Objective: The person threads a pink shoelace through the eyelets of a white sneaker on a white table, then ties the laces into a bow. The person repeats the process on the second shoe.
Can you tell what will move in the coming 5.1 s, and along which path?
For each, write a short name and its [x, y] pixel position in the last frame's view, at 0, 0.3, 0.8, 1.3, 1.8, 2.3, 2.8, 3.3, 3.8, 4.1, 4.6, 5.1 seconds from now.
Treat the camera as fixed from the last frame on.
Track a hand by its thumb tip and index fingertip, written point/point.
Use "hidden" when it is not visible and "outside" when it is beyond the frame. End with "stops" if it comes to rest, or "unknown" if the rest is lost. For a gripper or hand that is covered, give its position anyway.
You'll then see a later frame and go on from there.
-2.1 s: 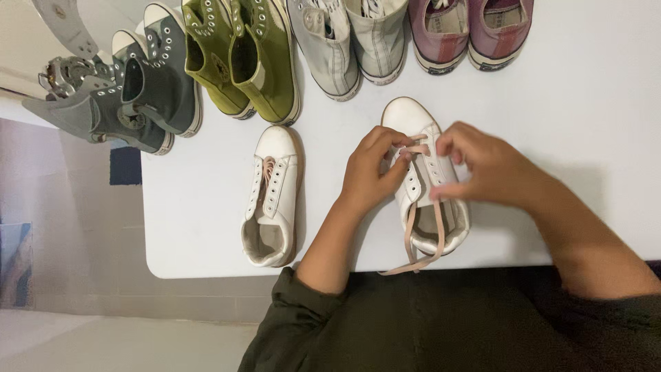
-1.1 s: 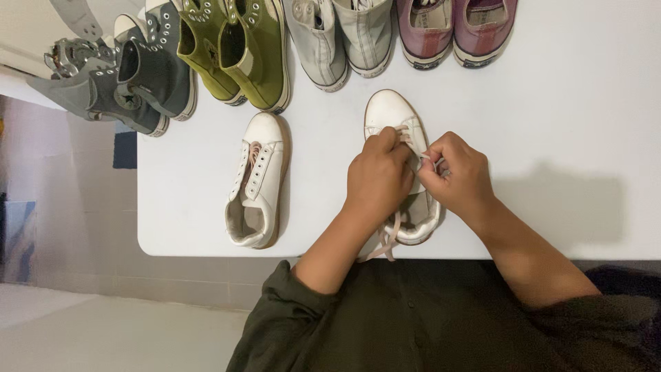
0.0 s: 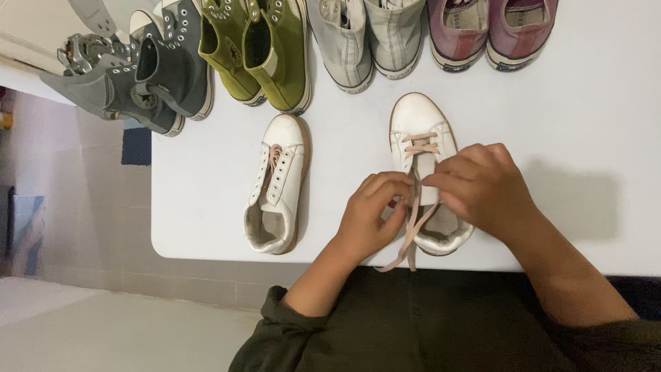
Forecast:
pink shoelace: [421, 152] [420, 151] [424, 151] [421, 150] [421, 153] [419, 154] [424, 160] [421, 174] [424, 174] [428, 164] [433, 155] [433, 153]
left hand: [407, 204]/[408, 198] [407, 201]/[406, 195] [418, 199]/[424, 186] [421, 190]/[421, 182] [423, 193]/[414, 189] [435, 243]/[437, 234] [431, 255]/[458, 241] [399, 264]/[418, 216] [415, 200]/[416, 202] [429, 179]/[423, 177] [439, 164]/[430, 169] [440, 164]/[432, 168]
right hand: [437, 192]/[433, 183] [428, 202]/[419, 199] [426, 214]/[423, 206] [446, 206]/[440, 202] [446, 214]/[453, 208] [447, 232]/[445, 222] [439, 301]/[437, 300] [546, 295]/[524, 270] [427, 221]/[443, 182] [458, 184]/[467, 165] [466, 173]/[474, 158] [460, 174]/[467, 162]

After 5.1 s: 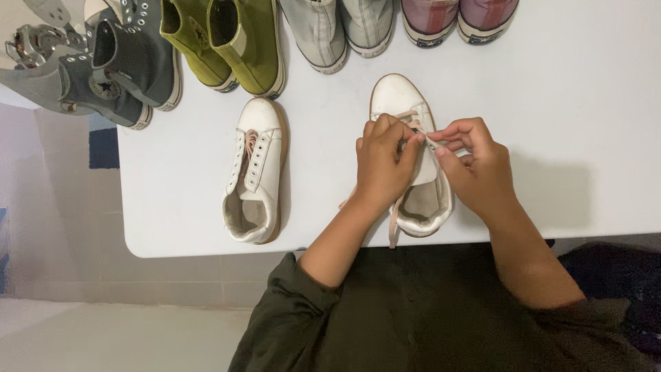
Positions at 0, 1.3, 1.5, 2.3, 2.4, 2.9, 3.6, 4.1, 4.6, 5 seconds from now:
pink shoelace: [414, 127] [426, 140] [419, 133] [425, 145] [425, 144] [424, 136] [418, 130] [423, 132] [417, 141] [417, 139]
left hand: [421, 138]/[414, 142] [386, 128]/[397, 117] [397, 137]/[405, 116] [414, 161]/[410, 118] [425, 183]/[415, 135] [399, 167]/[406, 136] [408, 168]/[418, 146] [422, 175]/[416, 153] [384, 208]/[394, 189] [384, 237]/[390, 237]
right hand: [442, 147]/[447, 134] [520, 133]/[515, 127] [440, 143]/[450, 148] [486, 158]/[496, 163] [477, 152]/[484, 147] [439, 146]/[440, 149] [452, 143]/[439, 143] [457, 148]/[464, 152] [442, 170]/[448, 161] [405, 216]/[406, 214]

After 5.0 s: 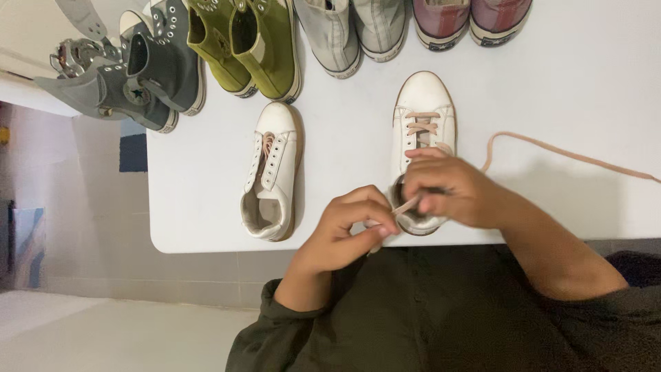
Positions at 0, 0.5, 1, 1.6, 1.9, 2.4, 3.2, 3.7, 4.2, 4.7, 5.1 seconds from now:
pink shoelace: [422, 133] [428, 145] [425, 150] [418, 130] [420, 127] [420, 126] [425, 142] [422, 137] [421, 133] [425, 129] [423, 123]
left hand: [389, 230]/[395, 230] [310, 236]/[327, 238] [441, 236]/[448, 192] [390, 153]/[395, 144] [392, 150]/[399, 143] [392, 142]/[401, 134] [388, 156]/[390, 135] [302, 150]/[299, 155] [404, 146]/[397, 143] [396, 142]/[387, 153] [400, 141]/[393, 150]
right hand: [411, 210]/[412, 208] [494, 126]/[498, 144] [433, 229]/[427, 219] [416, 147]/[421, 143] [418, 141]/[422, 141] [413, 143]/[419, 140] [427, 187]/[458, 145] [445, 178]/[461, 155] [434, 171]/[453, 148] [450, 161]/[465, 150] [447, 141]/[445, 142]

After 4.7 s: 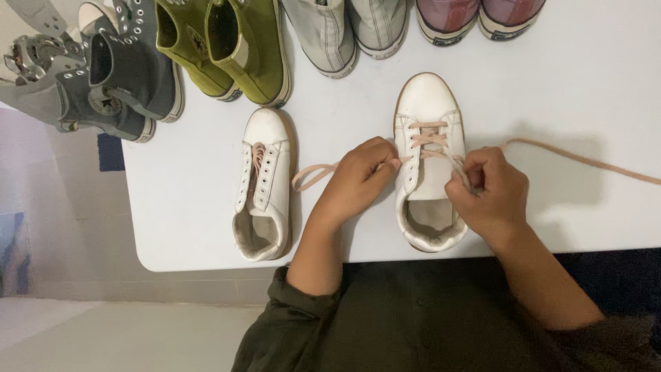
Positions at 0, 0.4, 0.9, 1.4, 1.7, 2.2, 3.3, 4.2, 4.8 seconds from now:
white sneaker: [431, 162] [430, 156] [430, 161] [431, 174] [431, 174] [431, 174] [427, 180] [424, 174] [423, 171]
pink shoelace: [429, 146] [426, 137] [428, 141] [429, 155] [425, 163] [442, 174] [430, 153] stops
left hand: [397, 160]/[387, 170] [401, 158]/[394, 166] [401, 160]/[396, 176] [415, 163]/[419, 164] [353, 178]/[357, 190] [354, 191]/[352, 204] [414, 201]/[415, 187] [431, 190]/[426, 169] [425, 217]/[422, 209]
right hand: [453, 175]/[470, 165] [451, 156]/[449, 155] [462, 158]/[463, 175] [441, 169]/[430, 147] [460, 151]/[463, 166] [592, 165]/[572, 185] [461, 172]/[456, 164] [457, 168]/[453, 165] [434, 191]/[469, 168]

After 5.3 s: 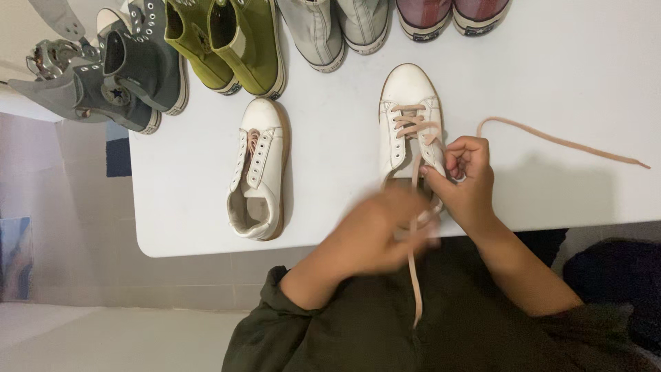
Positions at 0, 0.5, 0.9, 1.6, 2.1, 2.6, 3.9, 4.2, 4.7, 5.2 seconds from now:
pink shoelace: [416, 132] [418, 129] [414, 130] [415, 130] [418, 127] [416, 134] [425, 141] [438, 120] [397, 144] [394, 144]
left hand: [430, 236]/[428, 225] [424, 167]/[421, 154] [420, 184]/[417, 176] [416, 164]/[412, 152] [421, 158]/[419, 151] [414, 186]/[425, 179] [418, 149]/[425, 119] [422, 127]/[427, 114] [243, 150]/[261, 164] [256, 161]/[285, 166]
right hand: [424, 168]/[451, 148] [432, 163]/[444, 154] [438, 161]/[440, 149] [433, 151]/[435, 137] [432, 171]/[448, 153] [433, 168]/[451, 156] [445, 134]/[442, 131] [480, 145]/[474, 141] [474, 169]/[468, 164] [355, 210]/[345, 194]

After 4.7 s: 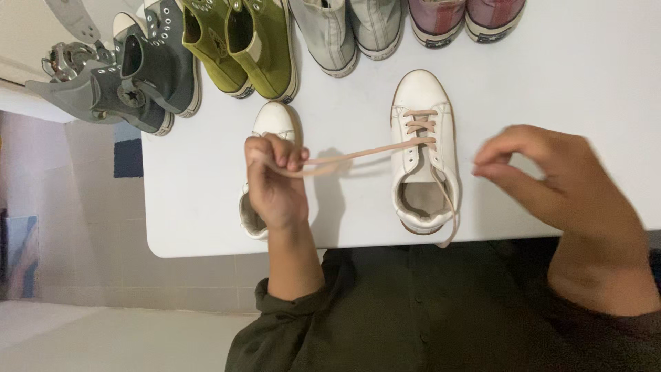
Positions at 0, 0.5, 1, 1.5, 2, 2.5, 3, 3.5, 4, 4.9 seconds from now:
pink shoelace: [408, 144] [405, 143] [384, 124] [403, 107] [406, 99] [423, 129] [418, 125] [423, 128] [426, 141] [424, 142]
left hand: [252, 150]/[270, 164] [265, 160]/[294, 166] [297, 156]/[304, 149] [386, 175]/[385, 168] [382, 161]/[387, 157] [395, 153]/[399, 147] [408, 150]/[409, 147] [413, 180]/[401, 149] [414, 178]/[395, 155] [406, 168]/[395, 169]
right hand: [488, 170]/[481, 164] [365, 211]/[354, 194] [411, 114]/[392, 116] [400, 122]/[383, 103] [403, 113]/[381, 94] [435, 159]/[436, 152] [416, 168]/[423, 150] [427, 176]/[435, 176] [453, 366]/[455, 351] [417, 250]/[417, 249]

